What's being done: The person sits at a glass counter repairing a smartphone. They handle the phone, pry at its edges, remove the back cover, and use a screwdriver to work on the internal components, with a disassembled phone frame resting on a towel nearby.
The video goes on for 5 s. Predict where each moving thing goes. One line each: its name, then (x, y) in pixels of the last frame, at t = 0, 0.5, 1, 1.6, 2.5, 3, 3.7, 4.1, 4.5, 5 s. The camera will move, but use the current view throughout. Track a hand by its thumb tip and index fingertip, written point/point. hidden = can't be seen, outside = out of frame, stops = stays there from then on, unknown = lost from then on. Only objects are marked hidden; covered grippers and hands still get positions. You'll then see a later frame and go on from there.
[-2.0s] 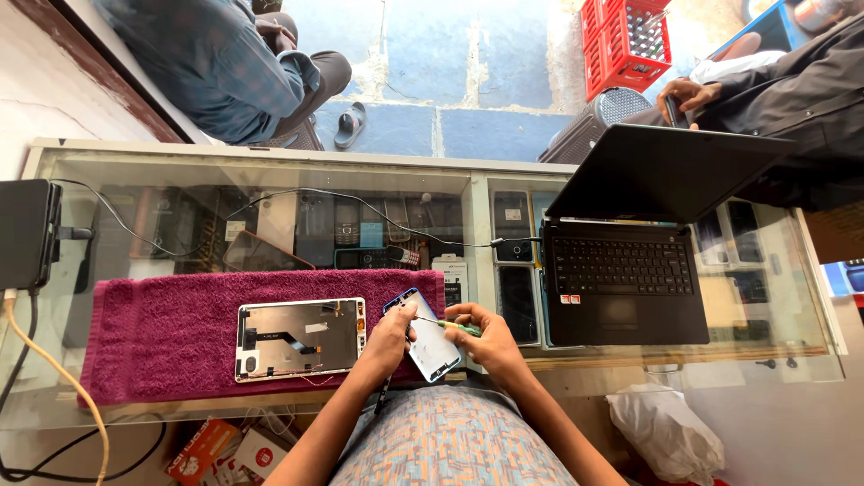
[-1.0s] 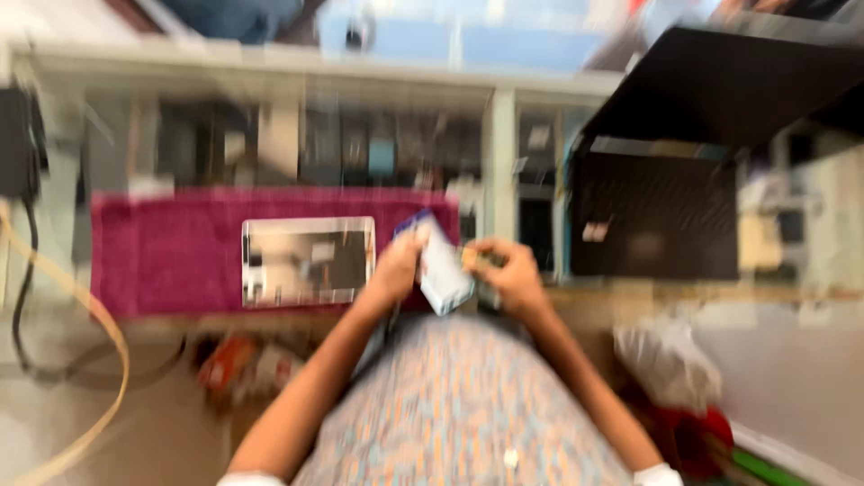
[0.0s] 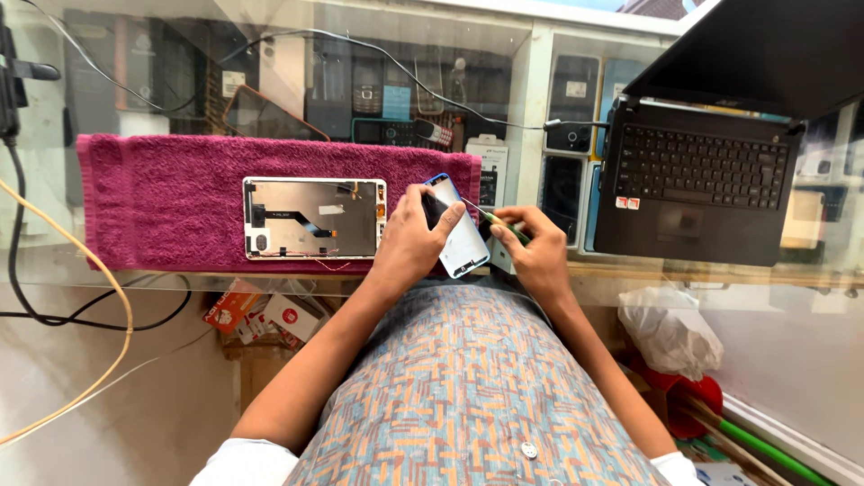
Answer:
opened black smartphone: (429, 223) (442, 237) (435, 232) (423, 241) (414, 263) (436, 281) (425, 239) (438, 223) (438, 222) (440, 239)
green-handled screwdriver: (495, 220) (479, 213) (470, 228) (473, 220) (473, 200) (473, 200) (481, 169) (492, 196) (491, 194) (501, 223)
black motherboard cover plate: hidden hidden hidden hidden (413, 216) (435, 231) (417, 194) (433, 180) (436, 180) (448, 196)
left hand: (461, 204)/(429, 193) (472, 248)/(430, 196) (460, 250)/(425, 172) (452, 238)/(411, 165) (382, 203)/(448, 174) (402, 221)/(463, 193) (383, 188)/(441, 157) (397, 170)/(456, 143) (407, 173)/(458, 141) (429, 206)/(466, 166)
right hand: (493, 227)/(498, 214) (473, 220)/(473, 205) (469, 234)/(469, 218) (472, 222)/(473, 209) (535, 233)/(516, 244) unknown

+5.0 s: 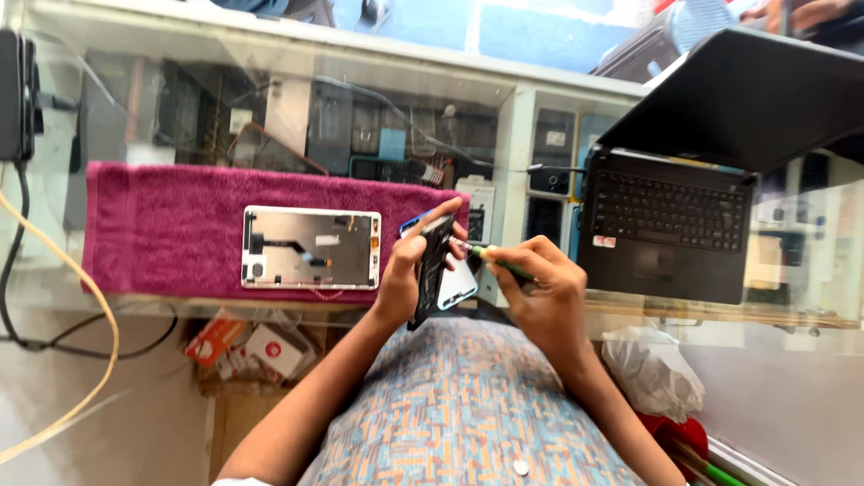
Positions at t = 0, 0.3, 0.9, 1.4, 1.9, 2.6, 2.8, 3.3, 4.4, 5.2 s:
opened black smartphone: (431, 270) (427, 279) (441, 279) (476, 314) (472, 305) (415, 272) (417, 277) (422, 293) (433, 295) (418, 281)
green-handled screwdriver: (487, 255) (489, 257) (505, 254) (534, 279) (540, 275) (488, 252) (493, 257) (492, 268) stops
black motherboard cover plate: (439, 231) (435, 241) (445, 240) (471, 274) (475, 265) (431, 234) (433, 239) (434, 255) (442, 260) (423, 246)
left hand: (421, 239)/(455, 204) (421, 242)/(452, 212) (435, 240)/(457, 211) (460, 273)/(478, 238) (466, 261)/(482, 233) (424, 228)/(449, 209) (424, 231)/(452, 212) (425, 245)/(452, 226) (431, 246)/(456, 235) (400, 220)/(449, 233)
right hand: (491, 264)/(491, 250) (482, 258)/(490, 250) (493, 254)/(502, 251) (530, 278)/(529, 272) (537, 273)/(535, 256) (480, 254)/(483, 231) (485, 255)/(486, 234) (486, 269)/(485, 253) (489, 272)/(489, 262) (487, 274)/(491, 263)

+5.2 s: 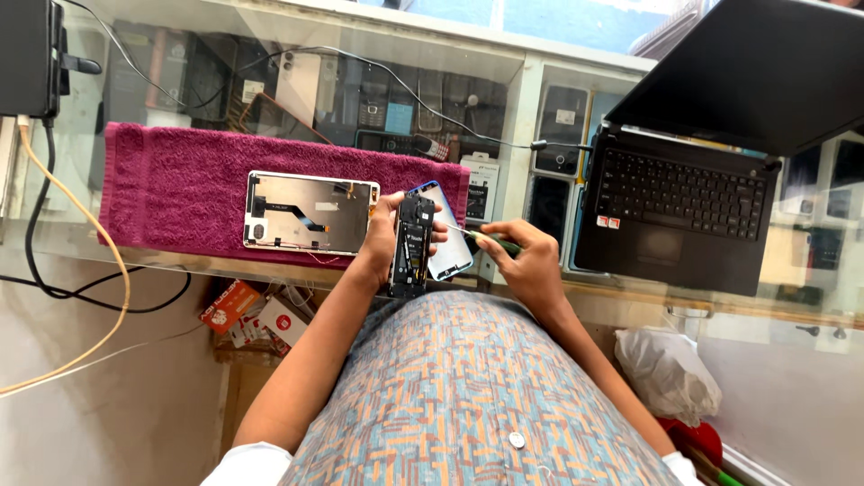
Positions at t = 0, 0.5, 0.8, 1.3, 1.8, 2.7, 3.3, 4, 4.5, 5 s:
opened black smartphone: (412, 247) (415, 240) (415, 241) (411, 239) (408, 247) (398, 266) (399, 273) (404, 267) (404, 264) (413, 248)
green-handled screwdriver: (482, 238) (468, 221) (477, 219) (466, 218) (466, 232) (452, 244) (455, 243) (455, 242) (460, 238) (465, 226)
black motherboard cover plate: (419, 213) (423, 203) (425, 210) (420, 203) (418, 214) (407, 232) (407, 239) hidden hidden hidden
left hand: (396, 185)/(445, 202) (406, 179)/(449, 193) (416, 182)/(443, 195) (416, 176)/(436, 192) (415, 185)/(438, 202) (403, 201)/(428, 217) (405, 205)/(430, 220) (416, 205)/(433, 218) (418, 198)/(435, 213) (430, 185)/(446, 203)
right hand: (479, 242)/(484, 232) (458, 223)/(461, 212) (461, 222)/(469, 209) (454, 218)/(467, 218) (450, 232)/(462, 229) (452, 236)/(453, 227) (451, 240)/(450, 231) (458, 236)/(452, 231) (459, 231)/(454, 226) (466, 223)/(466, 220)

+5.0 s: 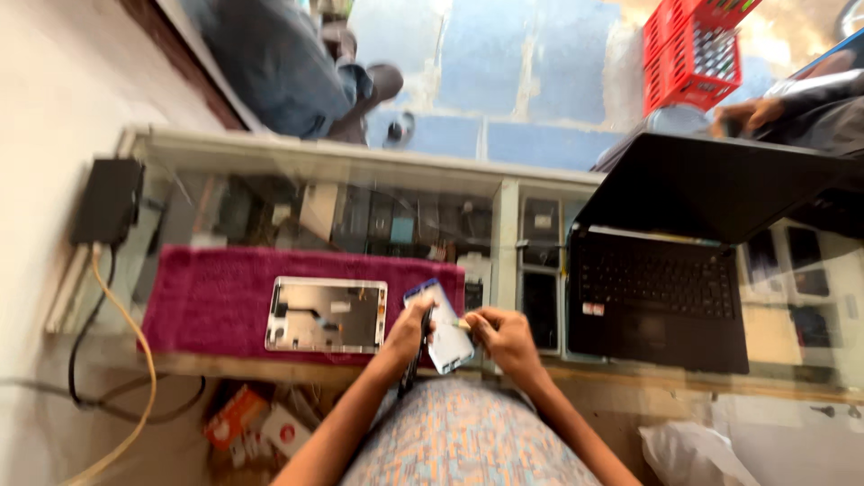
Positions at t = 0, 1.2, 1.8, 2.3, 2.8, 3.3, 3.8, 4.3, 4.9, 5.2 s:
opened black smartphone: (417, 347) (411, 335) (446, 365) (455, 370) (452, 354) (459, 367) (458, 380) (454, 389) stops
green-handled screwdriver: (463, 324) (498, 326) (503, 327) (503, 327) (503, 327) hidden hidden hidden hidden hidden
black motherboard cover plate: hidden (412, 302) (443, 322) (454, 327) (452, 312) (462, 323) (461, 334) (453, 339) stops
left hand: (430, 289)/(445, 304) (386, 278)/(440, 291) (413, 296)/(478, 306) (421, 301)/(488, 312) (416, 285)/(489, 296) (427, 297)/(495, 310) (429, 311)/(475, 336) (428, 319)/(463, 342) (426, 321)/(473, 346) (429, 319)/(479, 348)
right hand: (465, 322)/(464, 319) (500, 335)/(503, 316) (610, 422)/(620, 424) unknown

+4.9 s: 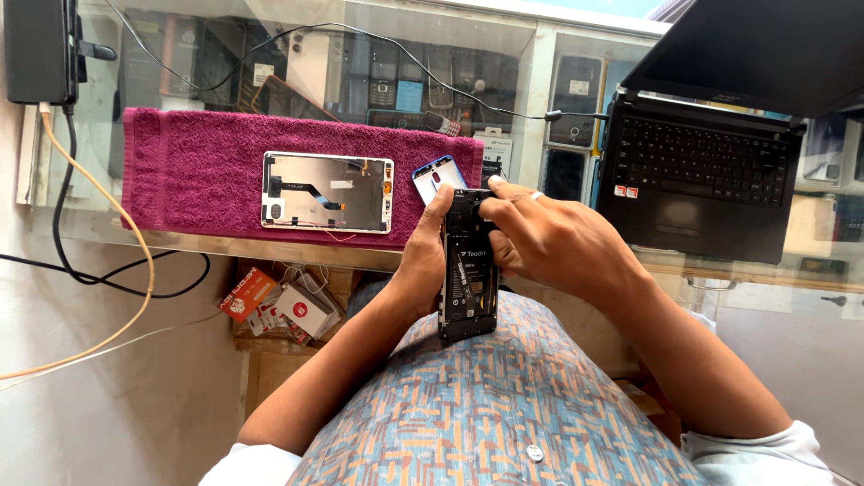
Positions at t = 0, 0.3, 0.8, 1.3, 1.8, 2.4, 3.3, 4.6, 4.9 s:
opened black smartphone: (470, 266) (471, 263) (470, 261) (470, 256) (472, 255) (472, 255) (472, 248) stops
left hand: (441, 190)/(494, 218) (445, 187)/(501, 220) (445, 185)/(504, 215) (442, 181)/(499, 205) (446, 183)/(499, 210) (452, 183)/(491, 195) (459, 177)/(496, 203) (447, 178)/(494, 195) (442, 176)/(500, 199)
right hand: (495, 245)/(495, 205) (488, 235)/(492, 178) (490, 236)/(498, 171) (494, 227)/(487, 186) (476, 230)/(474, 177) (468, 218)/(469, 168) (475, 213)/(467, 162) (466, 215)/(466, 164) (468, 218)/(463, 163)

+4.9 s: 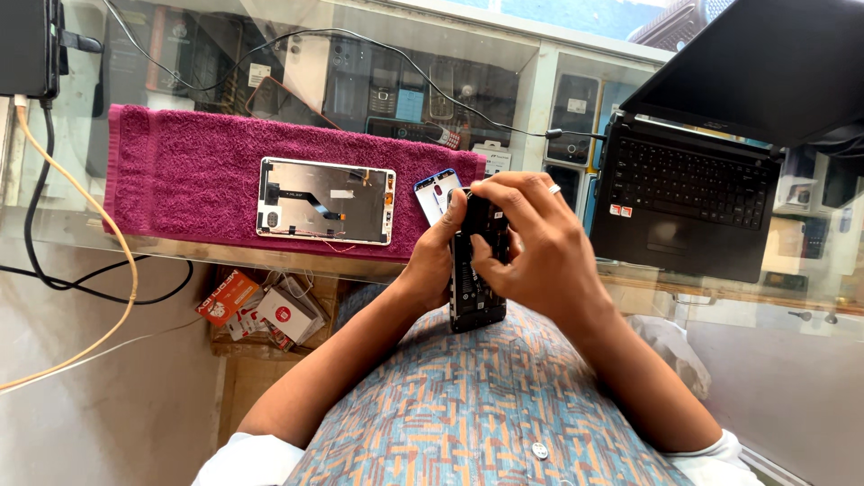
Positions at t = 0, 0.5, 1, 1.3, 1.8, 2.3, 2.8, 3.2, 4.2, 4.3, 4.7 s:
opened black smartphone: (478, 262) (474, 257) (472, 258) (471, 260) (486, 245) (497, 247) (488, 234) (483, 231) (486, 239) (480, 240) (463, 247)
black motherboard cover plate: (483, 216) (477, 210) (473, 211) (471, 212) (499, 222) (513, 244) (503, 234) (498, 231) (506, 250) (501, 255) (496, 255)
left hand: (451, 191)/(506, 216) (433, 178)/(522, 193) (423, 182)/(522, 194) (422, 181)/(521, 194) (469, 242)/(526, 189) (506, 286)/(524, 201) (490, 263)/(515, 195) (484, 251)/(508, 192) (486, 260)/(511, 199) (480, 254)/(510, 197) (435, 205)/(497, 184)
right hand: (481, 237)/(480, 183) (548, 200)/(543, 177) (563, 207)/(535, 182) (573, 200)/(534, 183) (536, 211)/(504, 170) (539, 236)/(503, 179) (526, 221)/(524, 180) (523, 222)/(525, 187) (515, 240)/(529, 232) (517, 241)/(529, 235) (516, 248)/(528, 242)

